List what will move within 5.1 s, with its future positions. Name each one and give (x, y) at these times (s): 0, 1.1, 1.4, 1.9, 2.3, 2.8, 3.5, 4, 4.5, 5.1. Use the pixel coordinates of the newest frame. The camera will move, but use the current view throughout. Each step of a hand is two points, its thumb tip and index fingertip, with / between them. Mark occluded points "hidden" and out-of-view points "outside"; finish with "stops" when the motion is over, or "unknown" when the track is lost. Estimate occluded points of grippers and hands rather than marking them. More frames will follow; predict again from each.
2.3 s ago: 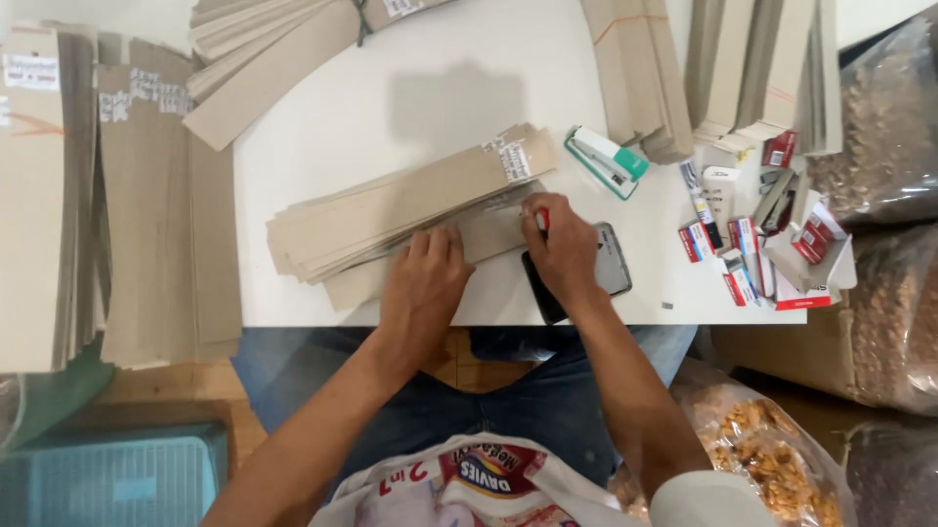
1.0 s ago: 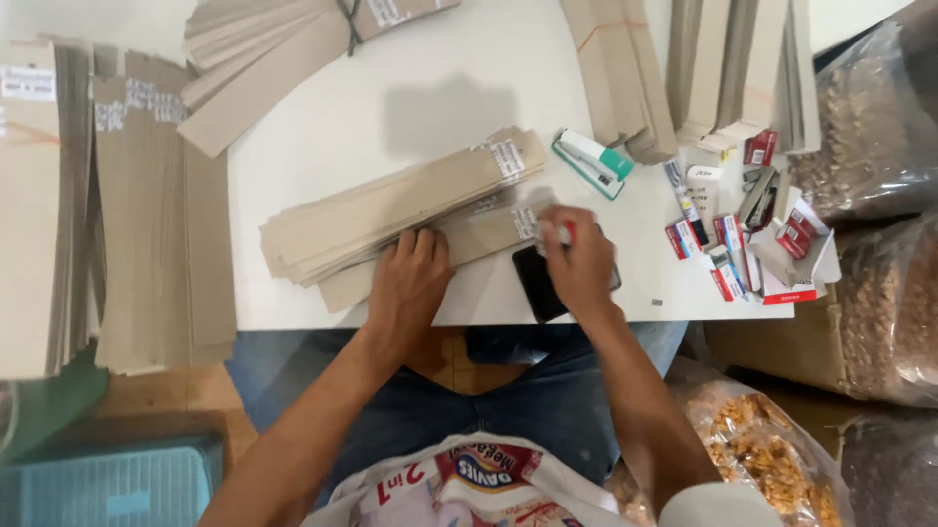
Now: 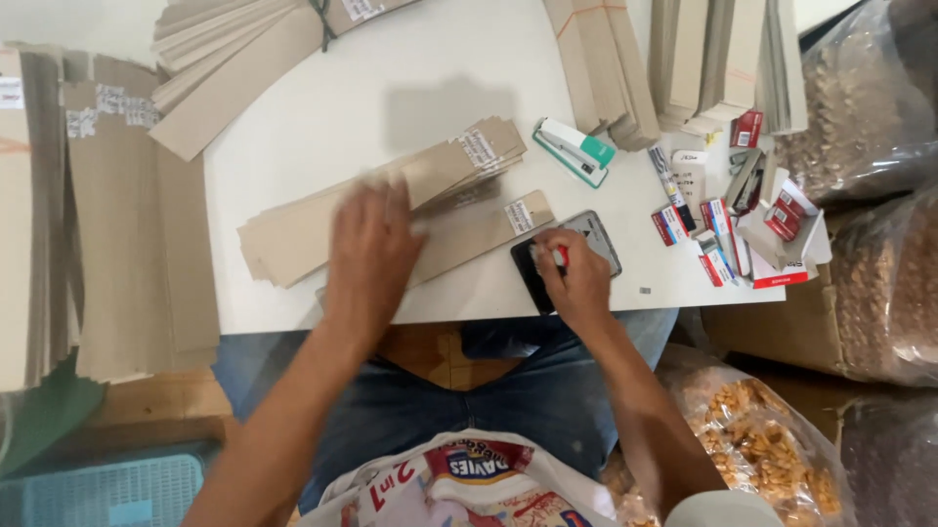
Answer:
red-handled date stamp: (555, 256) (531, 210) (559, 263) (525, 210) (554, 260) (546, 220) (528, 207) (553, 241) (562, 219) (521, 210)
left hand: (426, 233)/(402, 185) (445, 276)/(429, 237) (446, 263)/(422, 226) (446, 271)/(430, 234) (437, 239)/(418, 205) (446, 270)/(431, 231) (447, 265)/(434, 232) (430, 214)/(413, 183) (447, 264)/(436, 231) (453, 253)/(443, 213)
right hand: (542, 245)/(550, 247) (514, 205)/(524, 205) (540, 247)/(549, 250) (513, 201)/(522, 205) (536, 248)/(546, 251) (528, 210)/(539, 209) (514, 198)/(522, 200) (532, 227)/(544, 230) (543, 205)/(555, 207) (509, 200)/(516, 201)

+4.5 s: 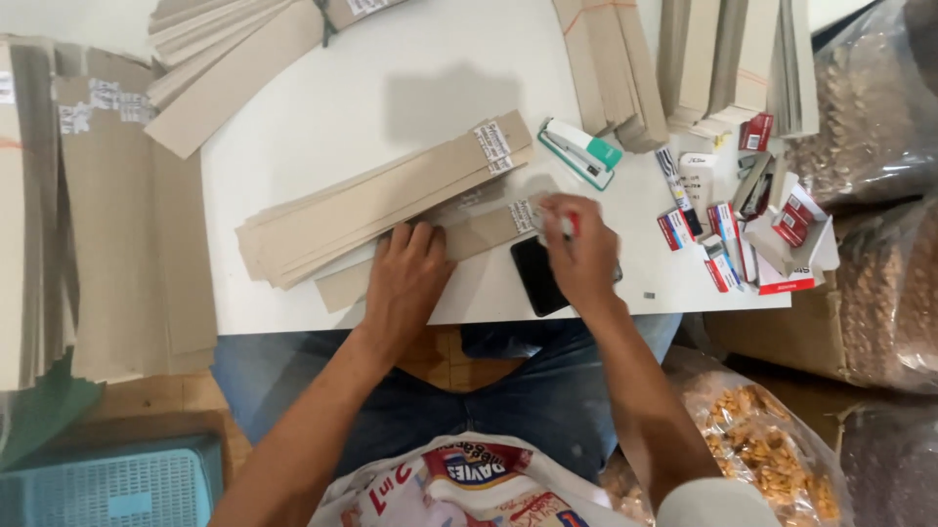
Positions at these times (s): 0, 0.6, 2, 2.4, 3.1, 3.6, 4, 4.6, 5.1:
red-handled date stamp: (566, 225) (524, 215) (570, 270) stops
fanned pile of cardboard strips: (384, 199) (384, 199) (384, 199) (384, 199) (384, 199) (403, 183) (406, 139) (407, 82) (407, 82)
cardboard strip bundle with dark green tie: (278, 38) (278, 38) (298, 2) outside outside (299, 1) stops
thick stack of labelled cardboard strips: hidden hidden hidden hidden (315, 9) outside (747, 205) (430, 247) (396, 231)
left hand: (448, 268)/(437, 235) (455, 260)/(445, 219) (365, 43)/outside (338, 35)/outside (343, 38)/outside (408, 171)/(386, 74) (420, 153)/(432, 101) (401, 312)/(418, 243) (353, 269)/(345, 244)
right hand: (547, 212)/(559, 214) (512, 205)/(519, 207) (583, 252)/(604, 235) (457, 16)/outside outside outside (891, 248)/(899, 240) (529, 187)/(540, 174) (535, 152)/(535, 125)

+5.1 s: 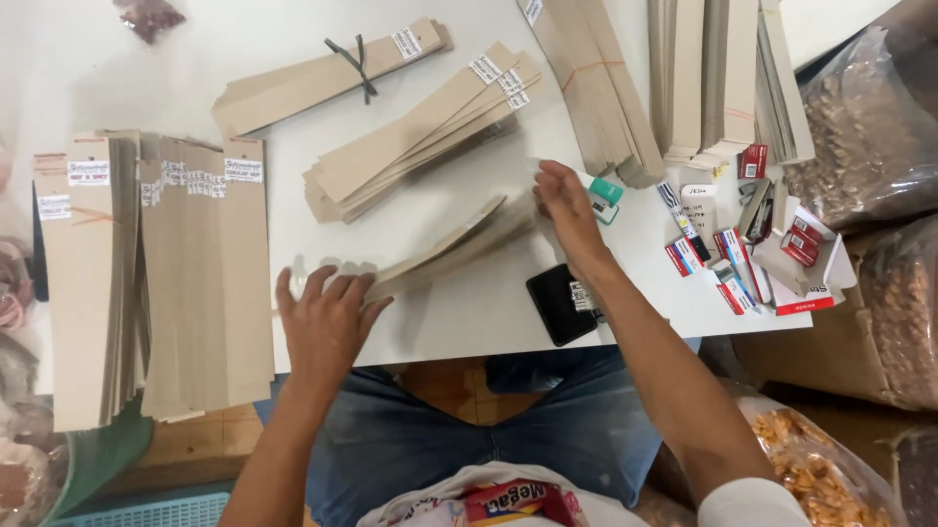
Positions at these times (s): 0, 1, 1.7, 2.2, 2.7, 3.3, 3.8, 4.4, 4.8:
thick stack of labelled cardboard strips: (418, 265) (432, 262) (495, 230) (486, 251) (483, 241) (435, 277) (419, 299) (437, 289) (431, 281)
left hand: (380, 301)/(373, 279) (377, 294)/(353, 264) (417, 339)/(416, 314) (414, 367)/(394, 357) (488, 265)/(479, 249) (449, 271)/(454, 240) (445, 313)/(449, 263) (428, 288)/(435, 267) (476, 296)/(473, 243)
right hand: (539, 188)/(539, 165) (503, 243)/(507, 174) (564, 216)/(590, 192) (562, 229)/(577, 197) (520, 211)/(539, 149) (524, 319)/(528, 280) (484, 303)/(470, 255) (516, 256)/(509, 240) (621, 301)/(615, 270)

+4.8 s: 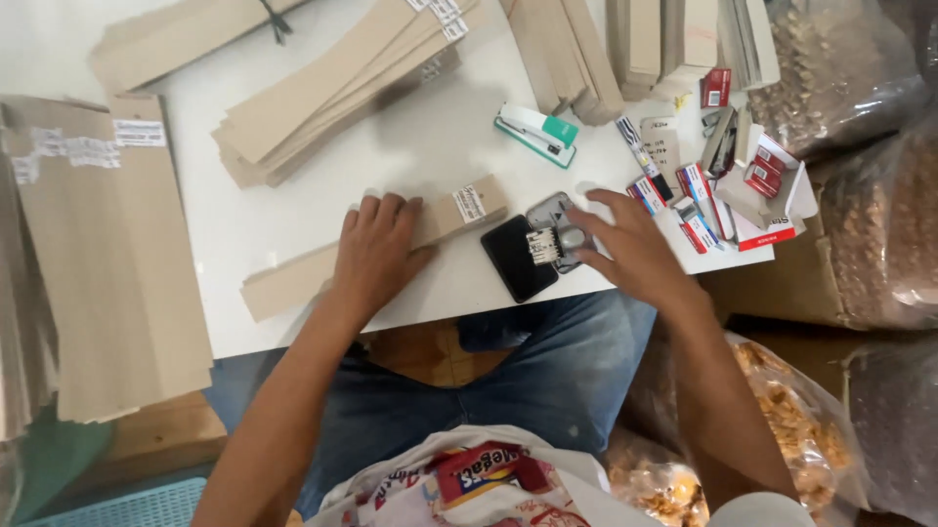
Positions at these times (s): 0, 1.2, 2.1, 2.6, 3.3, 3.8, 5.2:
red-handled date stamp: (550, 244) (527, 254) (482, 196) (503, 234) (510, 236) (522, 232) (485, 197)
left hand: (428, 260)/(418, 202) (441, 256)/(429, 213) (422, 263)/(405, 226) (406, 227)/(382, 182) (405, 225)/(384, 186) (418, 262)/(401, 226) (422, 261)/(403, 224)
right hand: (580, 252)/(572, 219) (519, 253)/(519, 233) (474, 201)/(476, 185) (487, 226)/(492, 215) (495, 232)/(500, 223) (501, 226)/(507, 218) (470, 193)/(476, 187)

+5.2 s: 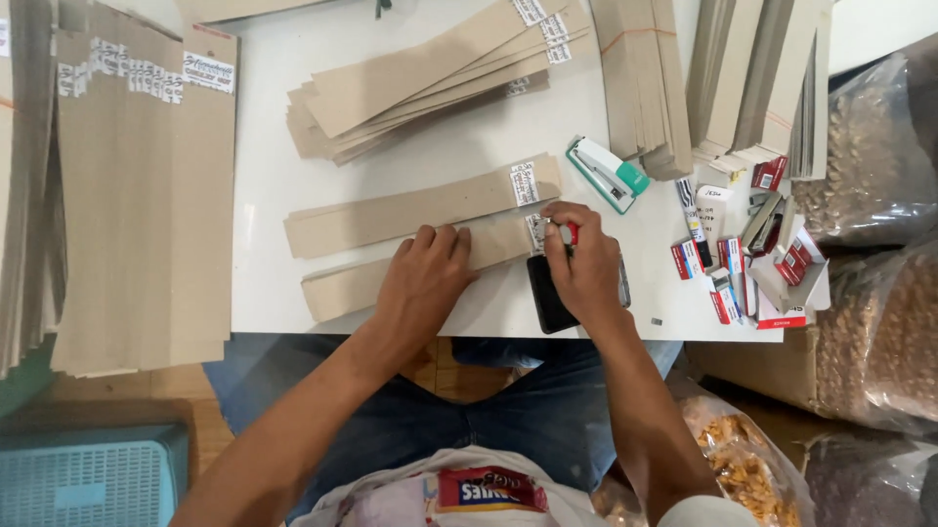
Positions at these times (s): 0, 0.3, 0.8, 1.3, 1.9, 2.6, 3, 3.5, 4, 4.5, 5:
red-handled date stamp: (563, 231) (549, 223) (574, 271) (584, 273) (573, 258) (587, 273) (543, 235) (554, 243) (575, 275) (586, 276) (546, 233)
labelled cardboard strip: hidden hidden hidden hidden hidden hidden hidden hidden (448, 220) (428, 207) hidden
left hand: (472, 276)/(463, 235) (470, 277)/(465, 236) (463, 236)/(457, 199) (472, 274)/(466, 235) (470, 277)/(460, 238) (472, 271)/(459, 234) (472, 275)/(459, 231) (471, 252)/(454, 199) (474, 240)/(459, 199) (468, 274)/(457, 231) (458, 283)/(450, 242)
right hand: (552, 225)/(560, 221) (539, 222)/(547, 217) (564, 263)/(573, 260) (567, 260)/(575, 256) (559, 250)/(565, 245) (569, 264)/(576, 258) (536, 232)/(544, 226) (544, 235)/(551, 232) (561, 265)/(568, 263) (570, 264)/(578, 263) (544, 233)/(550, 229)

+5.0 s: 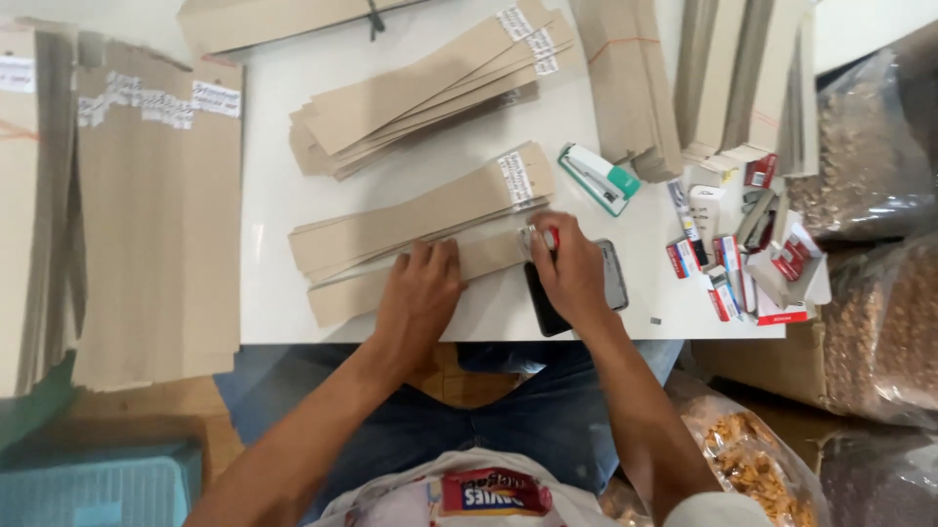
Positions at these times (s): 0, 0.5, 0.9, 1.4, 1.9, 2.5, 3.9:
red-handled date stamp: (544, 237) (537, 236) (570, 280) (581, 278) (543, 235) (566, 266) (569, 287)
labelled cardboard strip: hidden hidden (444, 236) (426, 215) hidden hidden hidden
left hand: (461, 289)/(451, 249) (473, 282)/(460, 238) (466, 251)/(457, 211) (464, 279)/(454, 243) (463, 287)/(454, 248) (469, 257)/(459, 210) (467, 274)/(452, 245)
right hand: (541, 237)/(547, 233) (530, 234)/(538, 228) (560, 270)/(566, 268) (566, 265)/(574, 264) (537, 235)/(545, 231) (554, 256)/(560, 255) (560, 283)/(563, 282)

